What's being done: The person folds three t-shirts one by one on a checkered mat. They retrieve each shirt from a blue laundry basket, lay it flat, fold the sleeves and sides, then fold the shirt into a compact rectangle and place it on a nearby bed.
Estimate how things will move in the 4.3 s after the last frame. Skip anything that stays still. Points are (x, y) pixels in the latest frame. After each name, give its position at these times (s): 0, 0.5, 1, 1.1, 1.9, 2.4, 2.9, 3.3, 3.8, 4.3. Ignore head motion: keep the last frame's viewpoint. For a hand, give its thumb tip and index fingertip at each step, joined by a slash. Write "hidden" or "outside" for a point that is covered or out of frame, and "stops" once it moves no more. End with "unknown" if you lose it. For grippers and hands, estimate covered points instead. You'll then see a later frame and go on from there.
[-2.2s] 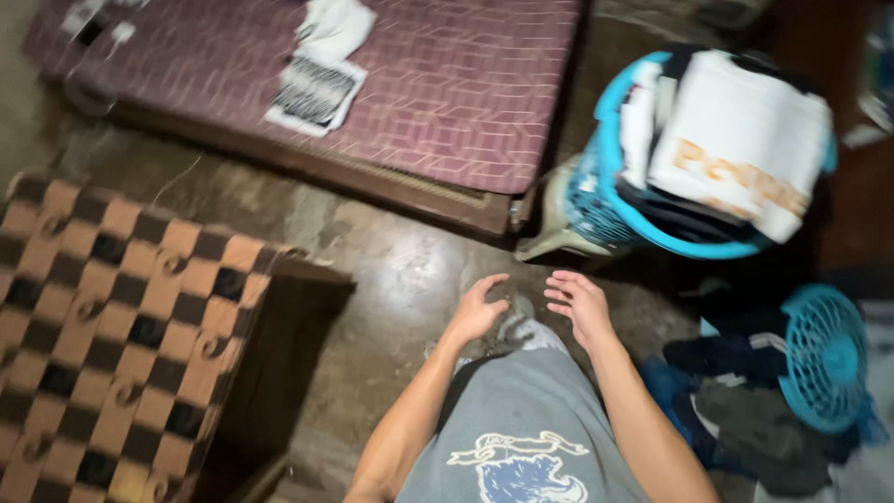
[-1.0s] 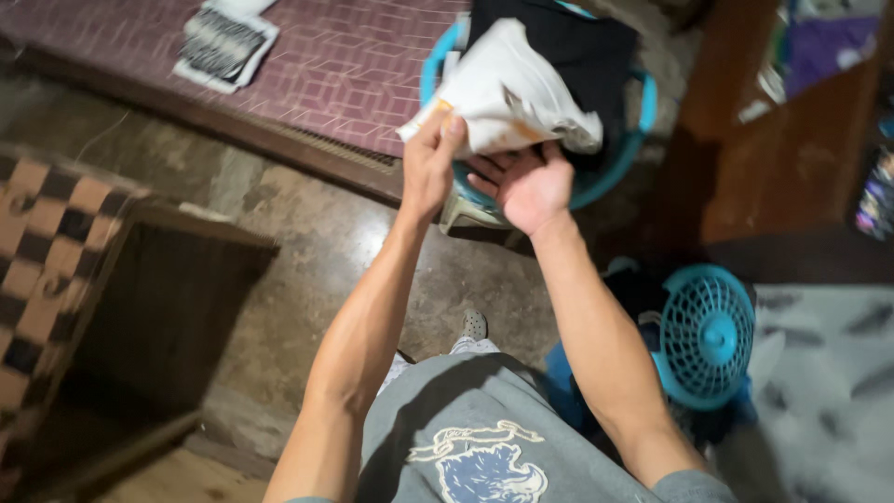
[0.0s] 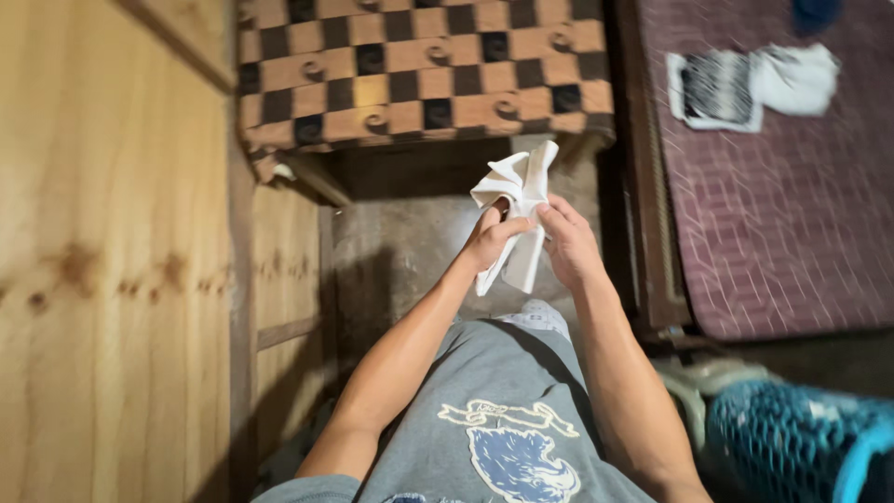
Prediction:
white t-shirt with yellow print: (520, 207) (458, 181) (401, 186) (395, 185) (375, 125) (379, 143) (417, 144) (417, 132) (443, 148) (461, 160)
left hand: (529, 217)/(534, 199) (407, 179)/(410, 178) (315, 192)/(309, 180) (313, 189)/(308, 177) (294, 153)/(264, 125) (332, 199)/(318, 167) (323, 200)/(303, 166) (285, 163)/(244, 151) (290, 196)/(288, 200) (311, 158)/(298, 152)
right hand: (545, 206)/(533, 197) (514, 138)/(498, 136) (483, 165)/(485, 138) (479, 163)/(481, 134) (452, 148)/(452, 120) (400, 172)/(393, 147) (563, 147)/(566, 143) (533, 183)/(550, 179) (579, 173)/(583, 175) (585, 165)/(583, 165)

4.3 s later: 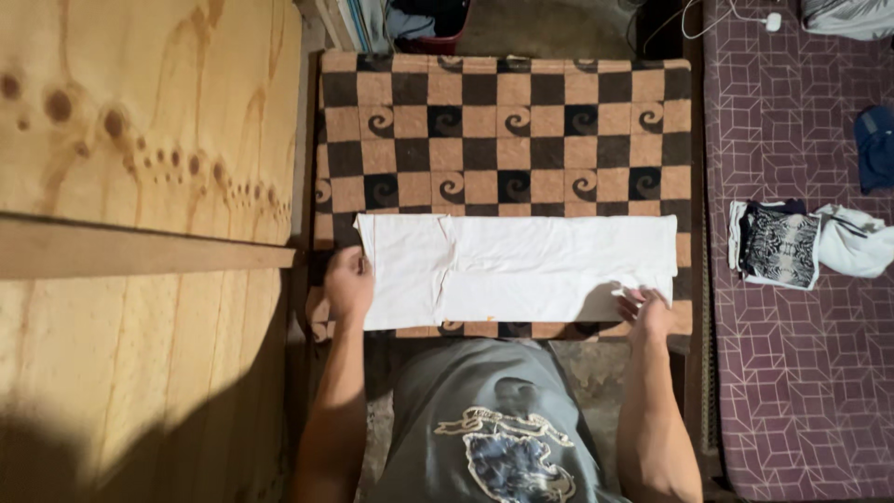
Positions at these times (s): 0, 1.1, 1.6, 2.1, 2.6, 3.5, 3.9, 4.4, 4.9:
white t-shirt with yellow print: (517, 270) (521, 157) (508, 177) (511, 189) (526, 239) (536, 246) (531, 248) (525, 256) (513, 231)
left hand: (367, 259)/(356, 250) (371, 87)/(370, 91) (426, 261)/(411, 223) (417, 248)/(407, 252) (379, 316)/(354, 313) (342, 337)/(335, 343) (345, 340)/(332, 344) (365, 296)/(351, 293) (385, 206)/(372, 185)
right hand: (648, 289)/(645, 286) (668, 138)/(641, 134) (593, 274)/(599, 252) (603, 310)/(605, 287) (649, 320)/(667, 317) (666, 324)/(676, 337) (655, 338)/(671, 326) (537, 326)/(542, 296) (525, 314)/(535, 286)

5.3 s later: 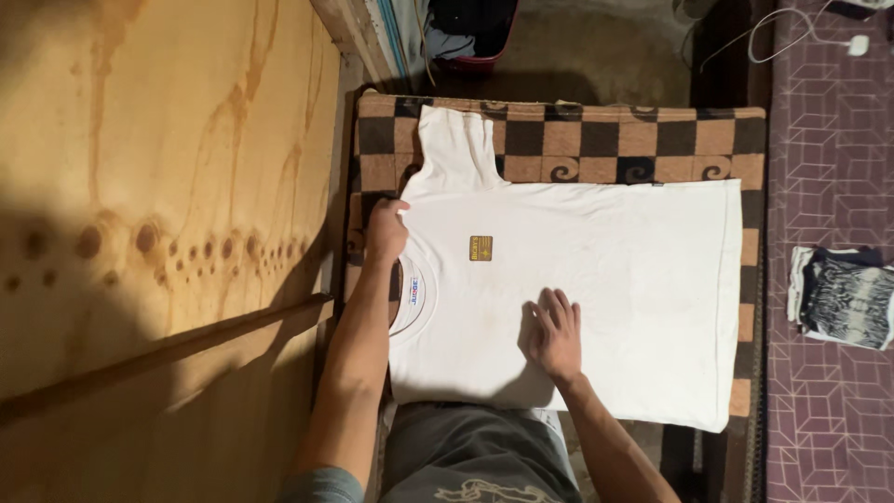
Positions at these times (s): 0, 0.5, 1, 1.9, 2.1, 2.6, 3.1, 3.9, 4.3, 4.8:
white t-shirt with yellow print: (559, 291) (548, 286) (548, 279) (558, 278) (558, 278) (558, 278) (558, 278) (558, 278) (562, 289) (575, 277)
left hand: (399, 216)/(408, 207) (413, 163)/(406, 154) (430, 143)/(425, 120) (501, 242)/(488, 203) (491, 220)/(486, 195) (477, 190)/(476, 177) (493, 284)/(486, 252) (441, 347)/(412, 320) (411, 379)/(391, 371) (430, 405)/(428, 397)
right hand: (542, 333)/(535, 304) (525, 316)/(521, 290) (526, 318)/(524, 293) (629, 236)/(642, 208) (663, 210)/(681, 176) (696, 159)/(713, 141) (720, 340)/(755, 328) (713, 406)/(760, 406) (703, 394)/(692, 386) (723, 390)/(714, 390)

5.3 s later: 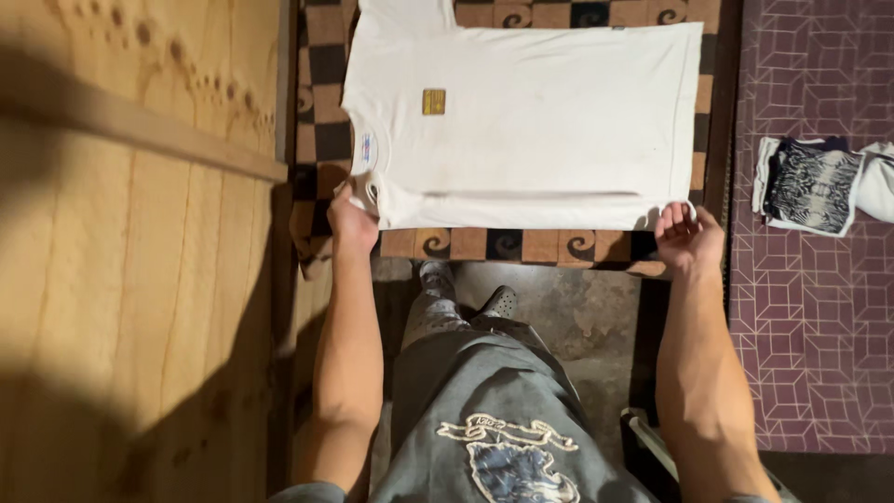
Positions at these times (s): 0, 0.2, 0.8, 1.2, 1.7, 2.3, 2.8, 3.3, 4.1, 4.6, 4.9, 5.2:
white t-shirt with yellow print: (520, 126) (522, 120) (510, 123) (503, 111) (508, 106) (529, 128) (523, 135) (501, 140) (511, 134) (519, 129) (511, 125) (510, 122)
left hand: (349, 181)/(362, 170) (365, 143)/(372, 139) (352, 136)/(359, 133) (328, 132)/(334, 130) (441, 174)/(417, 158) (425, 210)/(400, 193) (371, 200)/(358, 193) (360, 208)/(350, 202) (356, 162)/(374, 163) (371, 209)/(357, 196) stops
right hand: (702, 213)/(687, 208) (708, 189)/(694, 184) (689, 173)/(669, 167) (673, 150)/(655, 145) (621, 190)/(631, 167) (599, 212)/(606, 185) (542, 234)/(548, 200) (463, 248)/(458, 218) (426, 186)/(412, 190) (440, 209)/(444, 211) (443, 203)/(444, 210) (443, 205)/(447, 203)

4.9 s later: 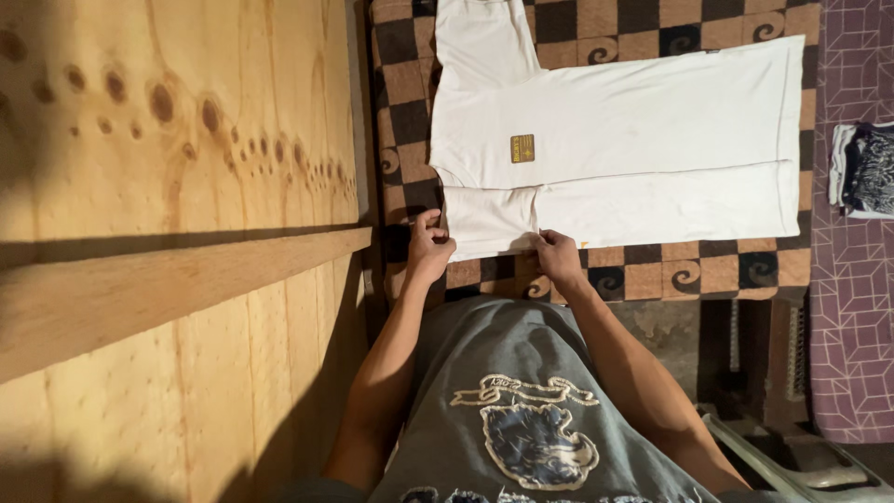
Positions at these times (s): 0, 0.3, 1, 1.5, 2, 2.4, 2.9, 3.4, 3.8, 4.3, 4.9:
white t-shirt with yellow print: (609, 154) (608, 151) (606, 156) (589, 171) (585, 180) (585, 174) (607, 188) (581, 227) (596, 220) (598, 244) (599, 248)
left hand: (453, 242)/(437, 214) (454, 242)/(443, 220) (455, 214)/(445, 190) (428, 250)/(426, 253) (424, 253)/(419, 252) (417, 244)/(408, 244) (460, 211)/(441, 203) (557, 143)/(568, 136) (555, 122)/(554, 111) (525, 238)/(527, 227) (539, 247)/(538, 231)
right hand: (533, 236)/(530, 242) (533, 239)/(534, 234) (589, 230)/(592, 215) (785, 300)/(757, 287) (770, 285)/(761, 284) (764, 285)/(756, 283) (823, 270)/(847, 258) (751, 152)/(755, 126) (811, 127)/(815, 123) (786, 263)/(787, 257) (770, 278)/(777, 262)

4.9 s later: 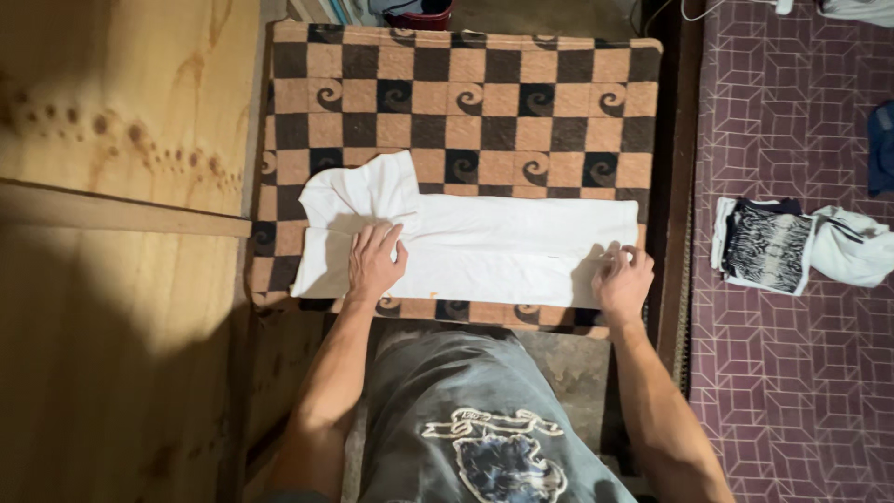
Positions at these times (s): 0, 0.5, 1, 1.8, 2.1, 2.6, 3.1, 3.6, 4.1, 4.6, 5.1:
white t-shirt with yellow print: (469, 247) (492, 257) (486, 249) (496, 279) (496, 292) (492, 285) (487, 285) (510, 275) (491, 241) (482, 242) (480, 248)
left hand: (397, 242)/(397, 227) (395, 184)/(368, 162) (339, 276)/(336, 272) (365, 245)/(344, 243) (360, 260)/(352, 263) (351, 255)/(351, 249) (351, 298)/(369, 277) (415, 276)/(412, 256) (412, 259)/(419, 242) (419, 241)/(414, 233) (486, 230)/(475, 201)
right hand: (605, 269)/(609, 254) (461, 272)/(455, 243) (457, 267)/(448, 241) (440, 271)/(438, 259) (423, 271)/(425, 265) (427, 277)/(425, 260) (430, 284)/(419, 272) (517, 298)/(524, 269) (620, 266)/(625, 247) (624, 249)/(629, 233) (626, 245)/(642, 244)

